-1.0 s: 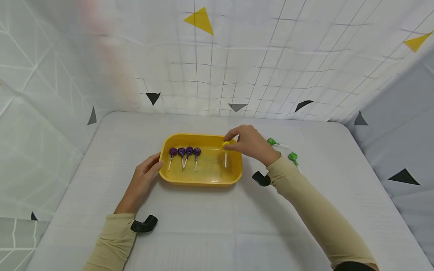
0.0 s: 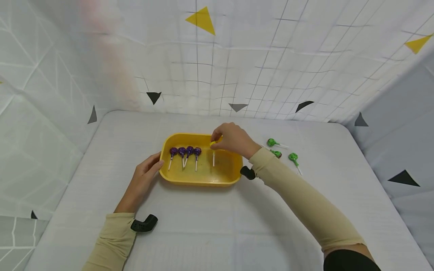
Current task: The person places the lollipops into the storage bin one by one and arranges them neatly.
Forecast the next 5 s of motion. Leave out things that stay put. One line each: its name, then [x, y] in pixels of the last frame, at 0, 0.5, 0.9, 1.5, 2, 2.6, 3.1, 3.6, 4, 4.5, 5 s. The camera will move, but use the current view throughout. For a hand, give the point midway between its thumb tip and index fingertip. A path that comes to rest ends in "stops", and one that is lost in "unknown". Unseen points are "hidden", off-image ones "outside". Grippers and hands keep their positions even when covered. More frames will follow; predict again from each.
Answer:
yellow lollipop: [214, 149] [209, 153] stops
right hand: [215, 146] [210, 149] [208, 150] [209, 149] [209, 150] [209, 150] [209, 148] [214, 146] [221, 145] [234, 145] [247, 145]

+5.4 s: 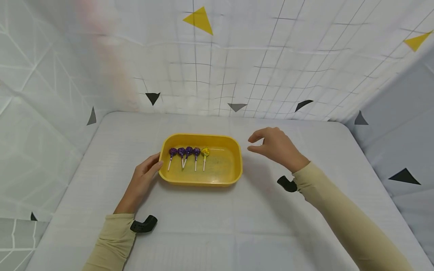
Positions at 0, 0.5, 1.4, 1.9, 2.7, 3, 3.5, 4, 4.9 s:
green lollipop: [293, 159] [293, 159] [293, 159] [293, 159] [292, 158] [292, 158] [291, 158] [289, 160] [281, 155]
right hand: [254, 146] [265, 148] [283, 150] [292, 153] [298, 155] [297, 156] [295, 156] [293, 157] [285, 153]

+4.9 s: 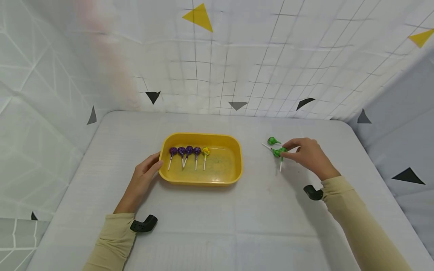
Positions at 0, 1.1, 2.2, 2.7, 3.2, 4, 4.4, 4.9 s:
green lollipop: [282, 155] [262, 147] [236, 147] [226, 149] [220, 151] [215, 157] stops
right hand: [286, 152] [266, 146] [240, 144] [231, 147] [225, 148] [217, 149] stops

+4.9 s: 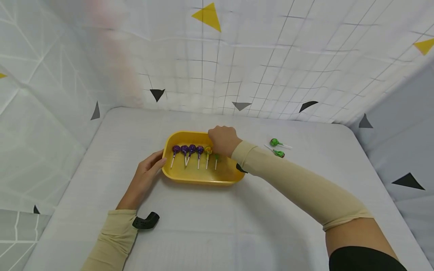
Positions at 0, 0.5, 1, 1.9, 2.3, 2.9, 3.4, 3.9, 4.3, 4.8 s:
right hand: [218, 145] [218, 145] [219, 146] [222, 145] [233, 140] [250, 139] [263, 139] [272, 143] [278, 145] [282, 145]

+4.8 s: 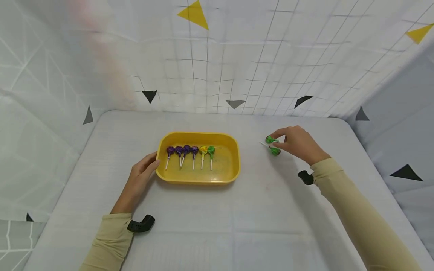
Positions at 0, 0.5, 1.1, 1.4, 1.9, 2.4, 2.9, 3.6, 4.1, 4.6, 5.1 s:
green lollipop: [271, 140] [271, 139] [273, 140] [275, 142] [276, 145] [279, 146] [281, 145] [273, 143] [263, 144] [254, 144] [243, 145]
right hand: [276, 142] [276, 141] [278, 141] [279, 142] [279, 144] [281, 144] [283, 143] [277, 141] [267, 142] [257, 142] [248, 143]

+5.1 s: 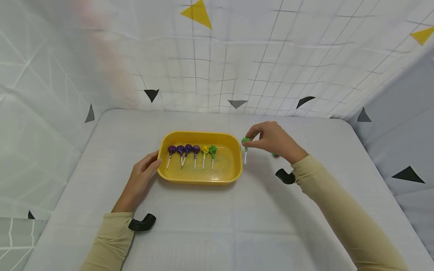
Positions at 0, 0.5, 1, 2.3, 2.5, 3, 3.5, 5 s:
green lollipop: [245, 145] [235, 148] [228, 151] [221, 156] stops
right hand: [250, 144] [239, 146] [231, 149] [223, 148] [223, 148] [223, 149] [223, 149] [241, 142]

